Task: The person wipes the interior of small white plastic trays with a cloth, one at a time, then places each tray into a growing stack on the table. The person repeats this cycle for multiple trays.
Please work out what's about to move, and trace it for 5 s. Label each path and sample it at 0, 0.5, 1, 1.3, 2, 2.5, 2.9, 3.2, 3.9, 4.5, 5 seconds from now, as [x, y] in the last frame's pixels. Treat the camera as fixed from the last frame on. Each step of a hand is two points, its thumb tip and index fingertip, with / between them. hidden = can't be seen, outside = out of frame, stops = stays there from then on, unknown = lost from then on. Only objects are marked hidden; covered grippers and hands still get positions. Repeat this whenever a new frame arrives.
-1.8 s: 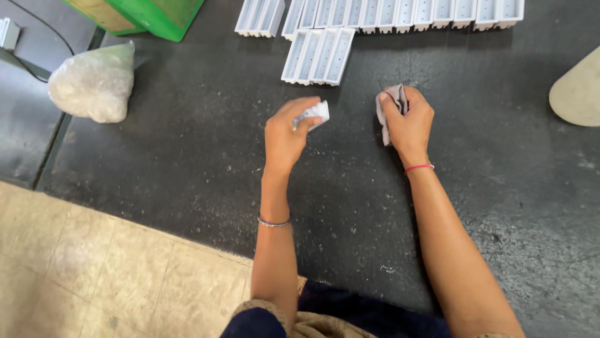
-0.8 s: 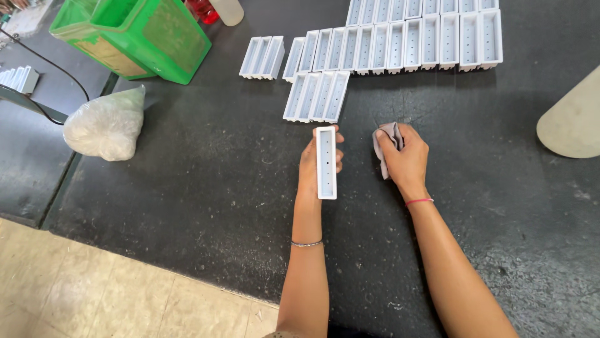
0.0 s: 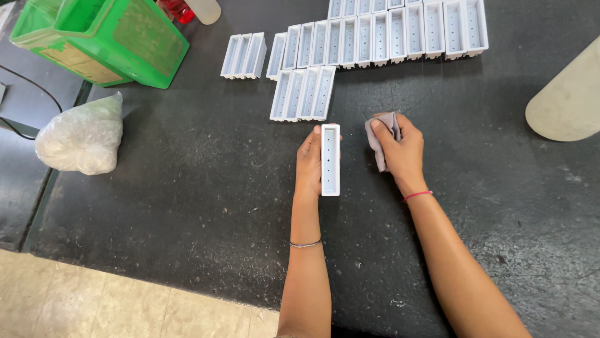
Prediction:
white plastic tray: [330, 160] [339, 163] [305, 156] [316, 153] [328, 156] [337, 160] [337, 159] [329, 157] [333, 158] stops
gray cloth: [381, 135] [364, 142] [335, 176] [343, 170] [351, 158] [390, 131] [389, 132] stops
left hand: [316, 126]/[335, 131] [327, 129]/[341, 138] [282, 131]/[299, 133] [288, 128]/[306, 133] [308, 129]/[326, 131] [322, 126]/[345, 135] [322, 128]/[343, 136] [314, 128]/[337, 126] [318, 126]/[338, 130] [321, 126]/[341, 132] [314, 127]/[335, 128]
right hand: [374, 123]/[375, 118] [356, 139]/[357, 124] [328, 177]/[319, 170] [334, 172]/[326, 162] [345, 156]/[341, 143] [382, 119]/[386, 111] [380, 120]/[384, 111] stops

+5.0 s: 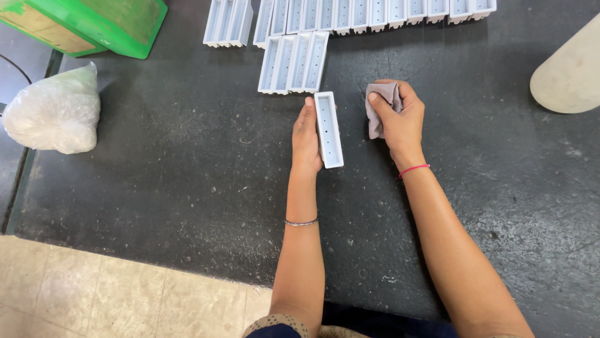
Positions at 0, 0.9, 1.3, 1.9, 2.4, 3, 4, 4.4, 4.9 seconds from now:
white plastic tray: [329, 130] [327, 126] [316, 123] [321, 125] [319, 126] stops
gray cloth: [381, 106] [377, 109] [346, 142] [346, 144] [346, 148] [345, 146] [348, 152] stops
left hand: [307, 101]/[328, 102] [306, 101]/[323, 100] [293, 102]/[306, 102] stops
right hand: [372, 95]/[376, 85] [366, 99]/[369, 88] [332, 148]/[329, 133] [336, 148]/[333, 137] [335, 152]/[334, 142] [332, 147]/[334, 137] [332, 155]/[333, 145] stops

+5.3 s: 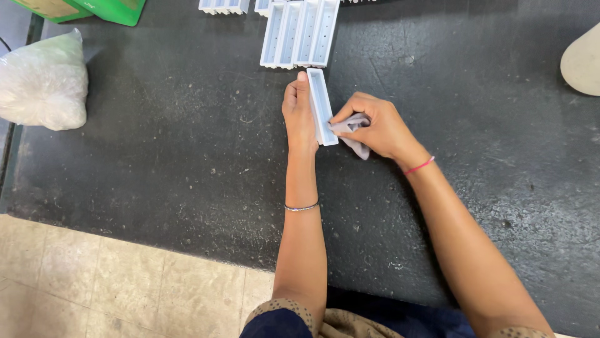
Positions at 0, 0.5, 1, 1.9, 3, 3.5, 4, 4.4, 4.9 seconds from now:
gray cloth: [352, 131] [353, 138] [353, 133] [353, 137] [348, 130] [363, 120] [373, 112] [367, 116] [353, 135]
right hand: [338, 137]/[338, 126] [339, 141]/[337, 128] [337, 138]/[337, 127] [338, 139]/[337, 129] [335, 126]/[335, 115] [350, 113]/[353, 102] [362, 103]/[364, 93] [355, 109]/[357, 96] [337, 136]/[337, 122]

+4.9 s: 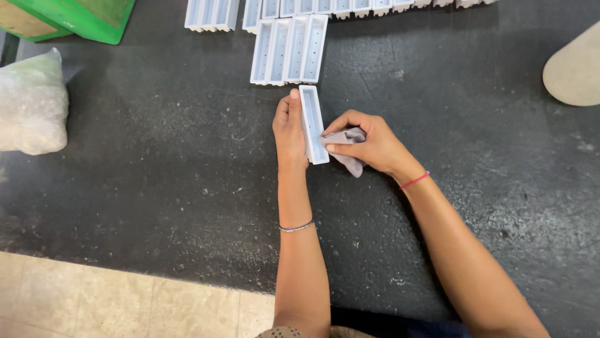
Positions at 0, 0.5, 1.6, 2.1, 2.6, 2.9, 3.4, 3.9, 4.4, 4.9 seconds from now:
gray cloth: [346, 147] [347, 155] [348, 156] [346, 153] [343, 144] [352, 129] [355, 127] [342, 144] [339, 150] [341, 160]
left hand: [291, 92]/[306, 100] [292, 94]/[306, 100] [290, 94]/[306, 102] [292, 94]/[307, 102] [295, 94]/[309, 102] [293, 95]/[316, 102] [293, 93]/[319, 100] [281, 95]/[295, 98] stops
right hand: [330, 149]/[329, 135] [333, 159]/[330, 146] [332, 162]/[329, 151] [331, 158]/[330, 146] [330, 143]/[333, 134] [337, 119]/[343, 109] [339, 118]/[346, 109] [326, 144]/[328, 132] [325, 154]/[326, 143] [326, 164]/[324, 152]

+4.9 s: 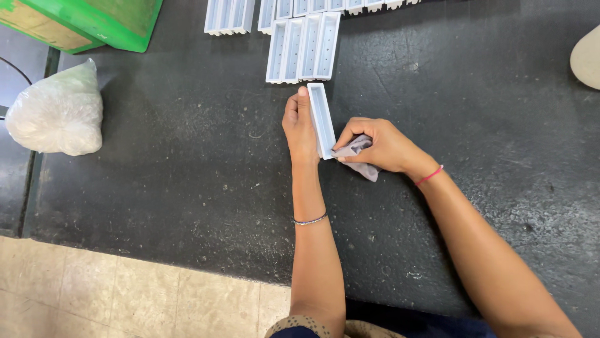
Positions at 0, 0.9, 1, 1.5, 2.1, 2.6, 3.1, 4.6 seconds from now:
white plastic tray: [322, 121] [321, 121] [321, 121] [323, 122] [321, 123] [318, 123] [327, 126] [354, 136]
gray cloth: [356, 155] [352, 142] [352, 142] [352, 146] [351, 147] [353, 152] [353, 143] [390, 114]
left hand: [301, 91]/[314, 95] [300, 91]/[315, 96] [299, 91]/[314, 96] [301, 90]/[315, 97] [300, 92]/[314, 97] [297, 92]/[312, 98] [310, 92]/[323, 98] [351, 97]/[358, 104]
right hand: [341, 160]/[339, 148] [336, 143]/[339, 131] [336, 142]/[339, 131] [338, 151]/[339, 139] [337, 152]/[338, 140] [339, 158]/[336, 145] [340, 144]/[340, 132] [371, 103]/[376, 94]

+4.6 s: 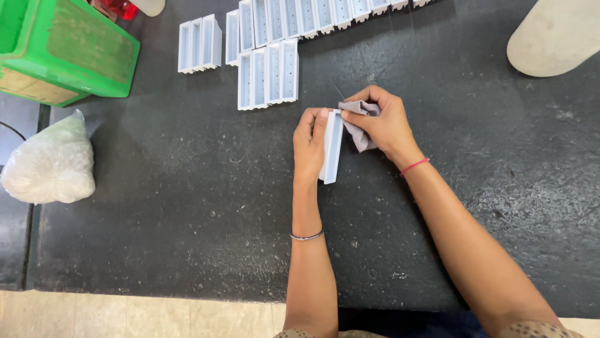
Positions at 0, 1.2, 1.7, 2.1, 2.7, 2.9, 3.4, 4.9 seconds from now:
white plastic tray: [331, 146] [325, 145] [317, 134] [289, 132] [289, 134] [289, 136] [293, 135] [295, 135]
gray cloth: [360, 122] [346, 121] [337, 155] [332, 160] [340, 141] [345, 131] stops
left hand: [322, 111]/[331, 116] [314, 110]/[324, 114] [293, 107]/[303, 110] [260, 117]/[274, 118] [253, 120]/[271, 115] [258, 117]/[282, 111] [262, 114]/[288, 108] [266, 114]/[288, 106]
right hand: [341, 114]/[345, 105] [332, 117]/[333, 103] [333, 156]/[318, 147] [328, 161]/[315, 150] [330, 140]/[323, 127] [334, 127]/[331, 115] stops

